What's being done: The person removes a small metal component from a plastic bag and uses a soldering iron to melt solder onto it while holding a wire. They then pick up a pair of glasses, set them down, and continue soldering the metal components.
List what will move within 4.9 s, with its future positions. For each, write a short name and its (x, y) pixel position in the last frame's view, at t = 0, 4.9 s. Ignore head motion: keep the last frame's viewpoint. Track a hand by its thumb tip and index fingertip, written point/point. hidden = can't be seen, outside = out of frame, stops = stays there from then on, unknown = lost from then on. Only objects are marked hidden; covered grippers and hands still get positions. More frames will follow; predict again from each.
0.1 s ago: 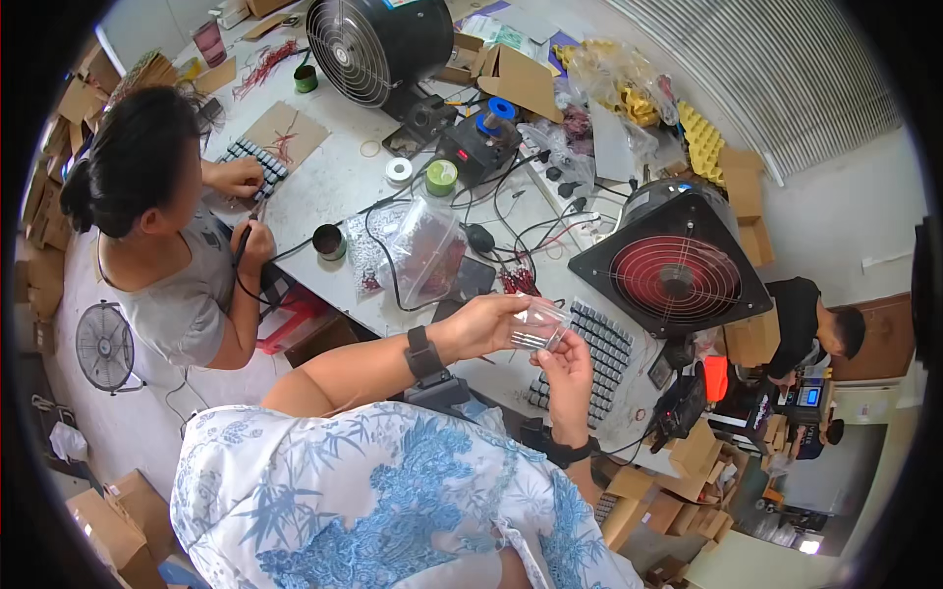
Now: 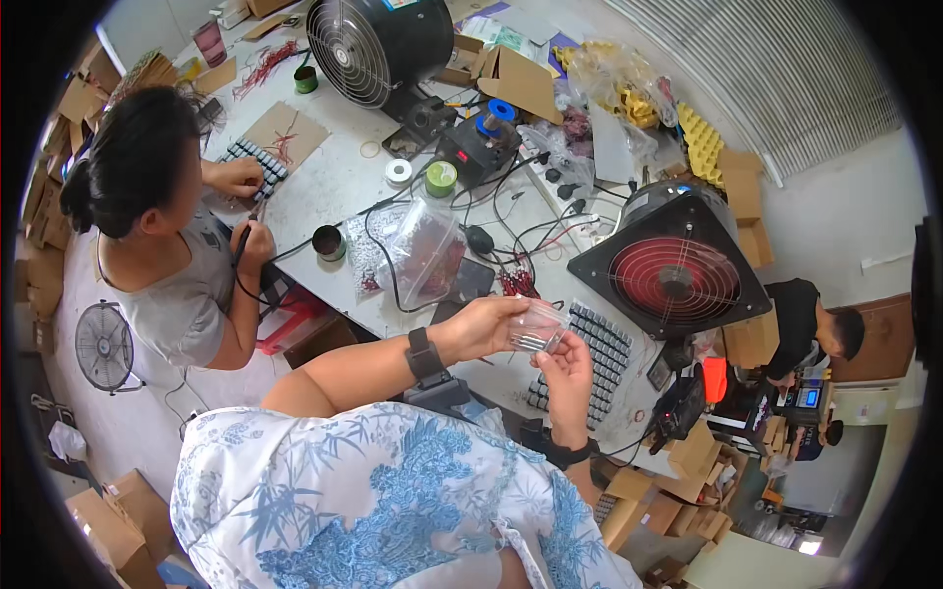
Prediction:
left hand: (524, 302)/(548, 310) (527, 78)/(527, 79)

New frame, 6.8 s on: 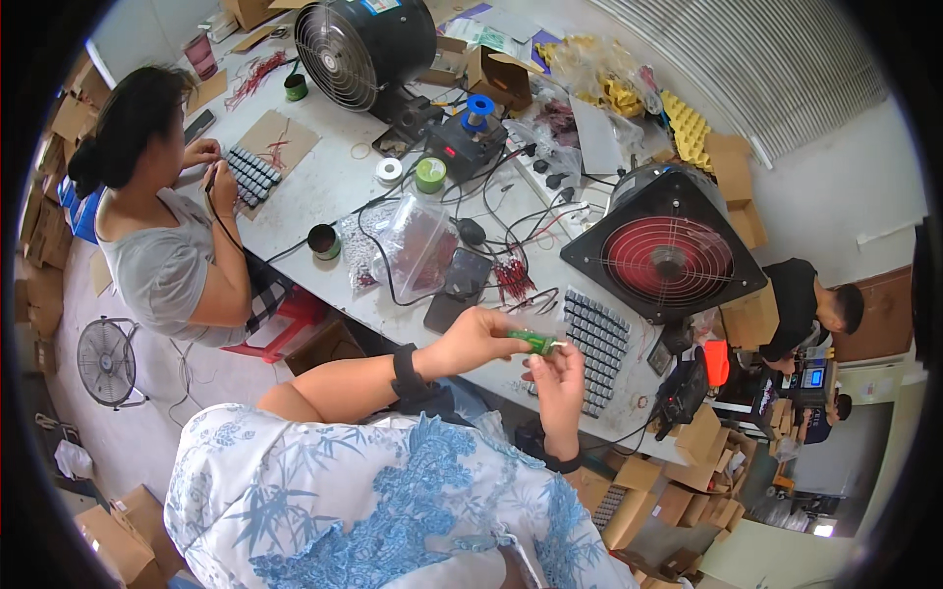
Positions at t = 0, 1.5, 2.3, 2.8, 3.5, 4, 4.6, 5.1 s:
green-labelled plastic bag of soldering tips: (532, 339) (525, 350) (513, 353) (509, 366) (510, 353) (514, 365) (514, 390) (511, 393)
metal soldering tip: hidden hidden hidden hidden (573, 370) (560, 368) (548, 370) (547, 370)
left hand: (526, 348)/(535, 340) (512, 342)/(522, 333) (505, 350)/(518, 341) (503, 362)/(512, 355) (506, 348)/(513, 345) (515, 355)/(531, 343) (533, 374)/(531, 374) (530, 375)/(530, 374)
right hand: (534, 360)/(550, 338) (536, 373)/(547, 350) (524, 371)/(529, 352) (522, 368)/(525, 363) (585, 380)/(584, 374) (577, 375)/(578, 371) (562, 376)/(562, 365) (553, 378)/(560, 365)

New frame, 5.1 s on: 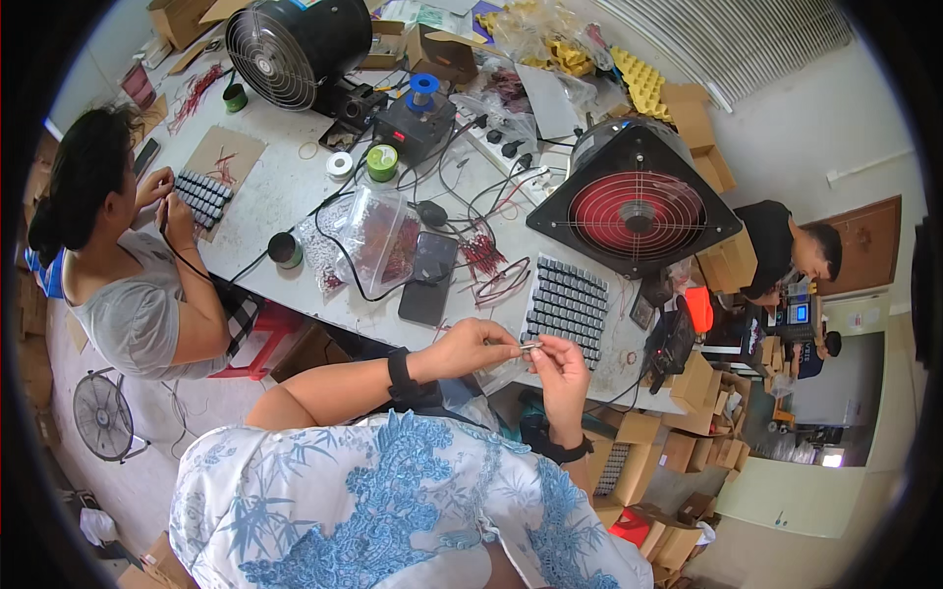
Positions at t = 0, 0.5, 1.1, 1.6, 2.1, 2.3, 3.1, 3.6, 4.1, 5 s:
green-labelled plastic bag of soldering tips: (497, 374) (497, 375) (491, 375) (492, 368) (503, 337) (506, 337) (510, 346) (516, 345) (509, 371) (506, 373)
metal soldering tip: (529, 346) (526, 345) (529, 339) (523, 345) (550, 343) (543, 346) (536, 343) (546, 344) (534, 353) (526, 347)
left hand: (512, 354)/(513, 352) (510, 355)/(512, 353) (506, 355)/(508, 353) (505, 345)/(511, 343) (496, 329)/(503, 297) (495, 328)/(502, 299) (499, 333)/(517, 320) (499, 326)/(514, 303) (515, 354)/(519, 355) (511, 358)/(515, 361)
right hand: (536, 353)/(542, 339) (533, 351)/(539, 335) (534, 346)/(531, 334) (532, 351)/(526, 344) (557, 349)/(551, 341) (548, 352)/(543, 346) (525, 359)/(530, 342) (544, 358)/(547, 350) (548, 358)/(549, 349) (536, 348)/(538, 326)

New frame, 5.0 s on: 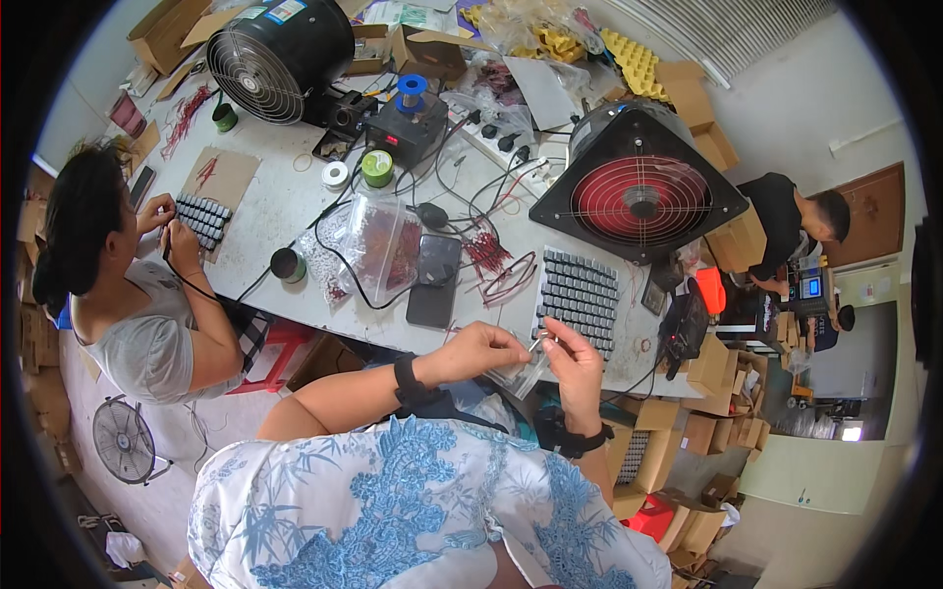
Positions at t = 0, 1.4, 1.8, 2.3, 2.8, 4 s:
green-labelled plastic bag of soldering tips: (517, 373) (509, 331) (498, 315) (505, 320) (504, 326) (509, 352)
metal soldering tip: (536, 345) (565, 336) (559, 325) (556, 338) (555, 335) (543, 323)
left hand: (522, 357)/(526, 359) (508, 334)/(514, 300) (493, 314)/(498, 287) (498, 313)/(505, 287) (499, 321)/(501, 288) (515, 337)/(525, 324)
right hand: (546, 345)/(547, 322) (570, 344)/(567, 334) (558, 336)/(559, 315) (548, 342)/(549, 328) (557, 338)/(549, 333) (549, 333)/(549, 310)

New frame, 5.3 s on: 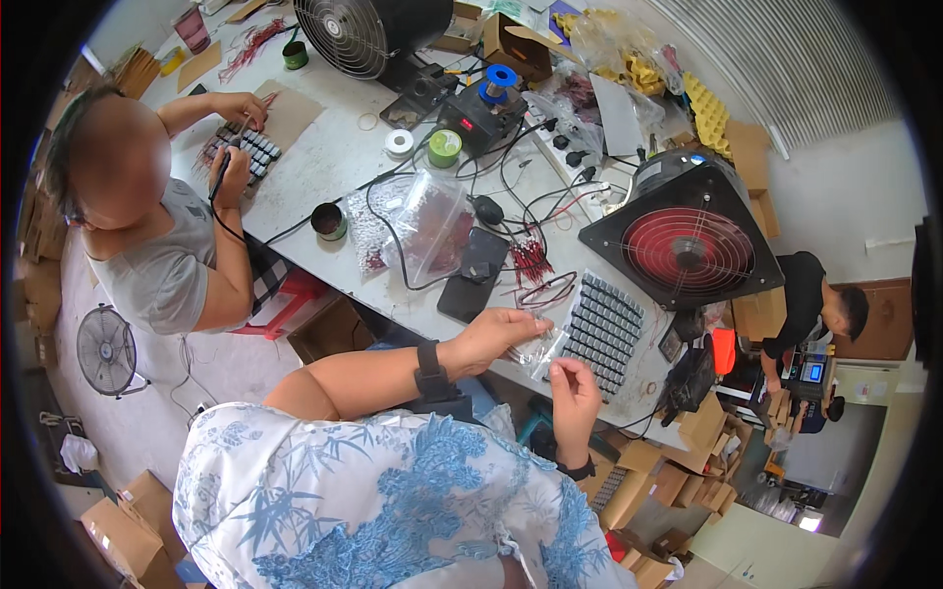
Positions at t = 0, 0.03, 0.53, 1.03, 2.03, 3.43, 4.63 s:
metal soldering tip: (557, 364) (557, 365) (543, 365) (546, 360) (543, 355) (557, 363) (585, 359)
left hand: (542, 326)/(550, 333) (542, 326)/(550, 333) (545, 322)/(554, 328) (544, 321)/(557, 328) (541, 317)/(556, 322) (545, 319)/(562, 326) (547, 344)/(548, 356)
right hand: (558, 370)/(559, 366) (555, 370)/(556, 367) (541, 375)/(535, 367) (536, 372)/(538, 356) (533, 363)/(534, 355) (549, 369)/(549, 363) (596, 371)/(597, 367)

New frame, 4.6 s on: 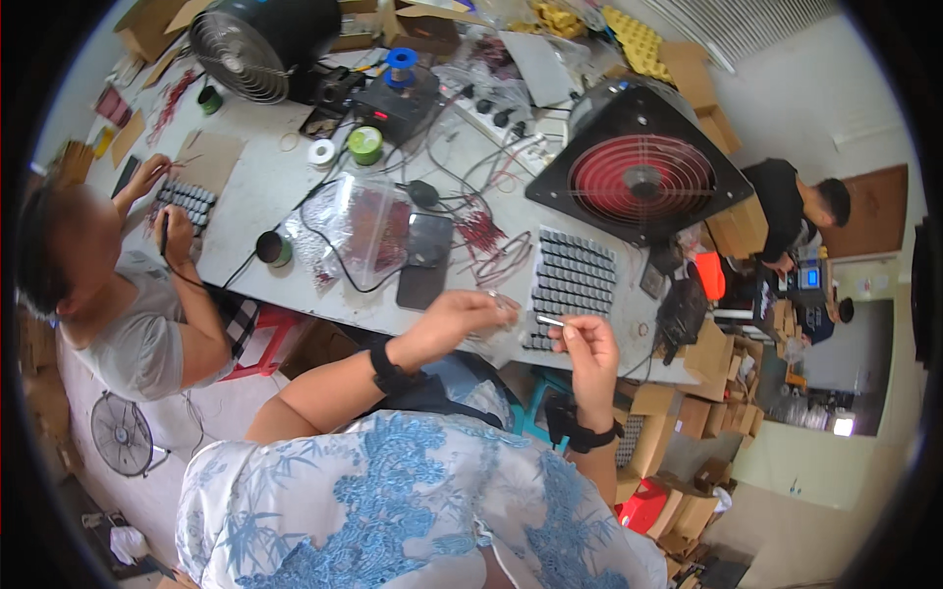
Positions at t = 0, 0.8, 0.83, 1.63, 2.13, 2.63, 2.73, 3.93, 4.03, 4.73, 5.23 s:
green-labelled plastic bag of soldering tips: (498, 337) (495, 357) (495, 357) (503, 359) (499, 346) (500, 355) (500, 354) (499, 344) (501, 344) (506, 344) (500, 358)
metal soldering tip: (550, 320) (518, 317) (517, 317) (521, 317) (531, 313) (523, 325) (523, 324) (524, 324) (526, 325) (539, 312) (516, 305)
metal soldering tip: (494, 297) (507, 318) (507, 318) (512, 318) (503, 307) (509, 313) (509, 312) (490, 303) (494, 301) (520, 314) (509, 323)
left hand: (504, 315)/(510, 326) (510, 333)/(507, 342) (510, 331)/(508, 342) (517, 332)/(521, 340) (509, 318)/(518, 319) (511, 327)/(520, 327) (511, 328)/(520, 327) (508, 316)/(520, 312) (507, 319)/(520, 315) (503, 313)/(519, 317) (508, 327)/(521, 330)
right hand: (565, 329)/(566, 325) (525, 320)/(524, 307) (525, 321)/(523, 304) (527, 325)/(531, 304) (541, 321)/(542, 307) (528, 335)/(530, 321) (526, 336)/(528, 320) (529, 336)/(534, 324) (532, 335)/(536, 325) (560, 317)/(553, 304) (524, 326)/(515, 313)

